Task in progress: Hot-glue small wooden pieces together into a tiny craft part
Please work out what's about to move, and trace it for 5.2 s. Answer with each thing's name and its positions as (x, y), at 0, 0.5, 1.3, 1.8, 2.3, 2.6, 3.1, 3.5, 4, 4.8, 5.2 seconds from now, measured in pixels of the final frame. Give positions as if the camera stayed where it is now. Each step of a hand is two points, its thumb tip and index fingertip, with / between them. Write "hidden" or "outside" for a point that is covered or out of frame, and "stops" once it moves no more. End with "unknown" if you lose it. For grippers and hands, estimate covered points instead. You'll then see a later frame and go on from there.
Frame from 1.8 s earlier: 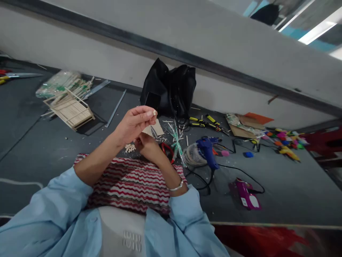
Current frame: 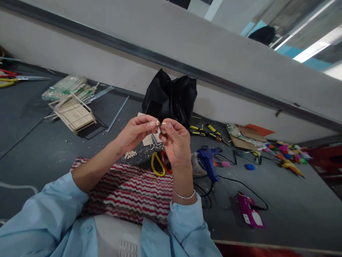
right hand: (164, 123)/(164, 122) (162, 123)/(161, 123) (160, 123)/(160, 124) (160, 122)/(159, 124) (160, 122)/(159, 124) (159, 123)/(159, 126) (159, 123)/(159, 125) (159, 122)/(159, 125) (160, 122)/(159, 125) (160, 123)/(163, 119) (156, 123)/(159, 122)

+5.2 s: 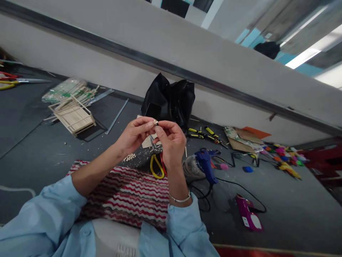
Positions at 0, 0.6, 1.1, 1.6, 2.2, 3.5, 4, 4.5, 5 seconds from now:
tiny wooden craft assembly: (156, 123) (157, 125) (159, 127) (158, 129) (159, 129) (155, 127) (156, 127) (158, 131) (159, 134)
blue hot glue gun: (206, 163) (206, 163) (206, 163) (206, 163) (206, 163) (206, 160) (226, 170) (187, 162) (186, 162)
left hand: (155, 122)/(154, 121) (159, 128)/(156, 125) (160, 129)/(157, 126) (162, 131)/(158, 128) (160, 132)/(158, 129) (156, 129)/(156, 128) (156, 130)/(155, 128) (157, 136)/(158, 130) (159, 138)/(159, 133)
right hand: (155, 125)/(158, 124) (158, 127)/(158, 126) (162, 127)/(160, 127) (160, 127)/(161, 128) (162, 129)/(162, 129) (199, 162)/(212, 154) (211, 167)/(203, 166) (179, 163)/(175, 156) (178, 165)/(177, 153)

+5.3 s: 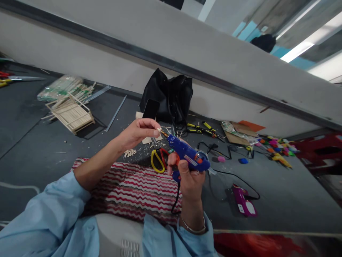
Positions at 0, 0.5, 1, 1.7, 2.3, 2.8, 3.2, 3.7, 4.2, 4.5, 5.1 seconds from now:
tiny wooden craft assembly: (159, 130) (159, 130) (160, 130) (159, 129) (157, 127) (154, 123) stops
blue hot glue gun: (187, 155) (187, 155) (187, 156) (189, 158) (213, 158) (203, 156) (203, 154) (204, 160) stops
left hand: (160, 134)/(159, 129) (161, 134)/(160, 130) (160, 134)/(159, 129) (160, 134)/(159, 129) (158, 131)/(156, 126) (155, 128)/(155, 123) (156, 128)/(153, 123) (157, 128)/(154, 124) (157, 127)/(154, 123) (157, 129)/(155, 125) (155, 127)/(154, 123)
right hand: (180, 157)/(174, 162) (179, 157)/(175, 163) (178, 157)/(176, 160) (179, 160)/(174, 159) (199, 153)/(226, 144) (191, 157)/(213, 144) (196, 157)/(209, 145) (167, 178)/(164, 171) (136, 151)/(134, 152) (136, 149)/(136, 151) (140, 157)/(137, 158)

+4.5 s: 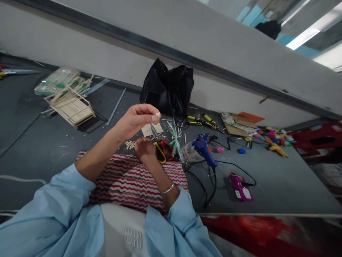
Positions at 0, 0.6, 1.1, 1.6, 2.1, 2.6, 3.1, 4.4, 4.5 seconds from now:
small wooden piece: hidden hidden (176, 114) (167, 116) (162, 117) (162, 118) (162, 119) (162, 117) hidden
right hand: (138, 143)/(138, 144) (143, 148)/(140, 150) (176, 112)/(174, 115) (168, 113)/(171, 113) (163, 117)/(169, 116) (163, 117)/(169, 117) (163, 118)/(167, 120) (162, 118)/(167, 117) (163, 118)/(169, 114)

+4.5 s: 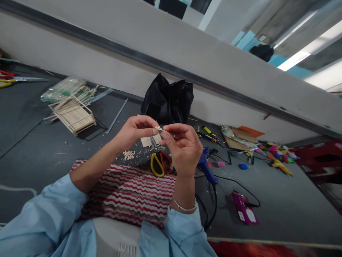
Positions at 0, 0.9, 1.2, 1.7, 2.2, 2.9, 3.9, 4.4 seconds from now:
tiny wooden craft assembly: (159, 128) (159, 129) (159, 130) (156, 123) (158, 127) (159, 126) (161, 128) (168, 125)
left hand: (160, 132)/(157, 129) (162, 133)/(159, 130) (162, 134)/(159, 131) (158, 127)/(155, 123) (160, 130)/(157, 126) (162, 130)/(158, 126) (161, 132)/(161, 122) (158, 128)/(158, 125)
right hand: (161, 131)/(167, 128) (162, 131)/(160, 130) (161, 132)/(160, 133) (159, 131)/(159, 126) (161, 128)/(158, 129) (161, 129)/(160, 132) (164, 127)/(164, 132) (172, 125)/(171, 130)

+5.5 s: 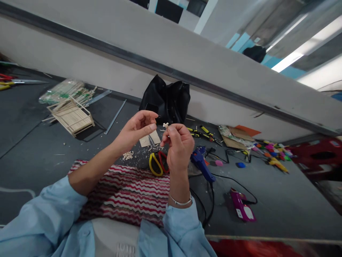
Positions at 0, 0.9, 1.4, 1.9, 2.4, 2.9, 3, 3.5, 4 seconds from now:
tiny wooden craft assembly: (166, 126) (155, 123) (152, 120) (152, 121) (156, 129) (157, 131) stops
blue hot glue gun: (201, 162) (201, 162) (201, 162) (200, 160) (192, 160) (188, 159) stops
left hand: (158, 125)/(156, 118) (157, 124)/(154, 123) (153, 121)/(151, 121) (152, 123)/(152, 124) (158, 130)/(156, 130) (158, 133)/(157, 131) stops
right hand: (169, 125)/(168, 130) (179, 128)/(177, 135) (196, 145)/(209, 141) (198, 164)/(202, 157) (193, 165)/(183, 163) unknown

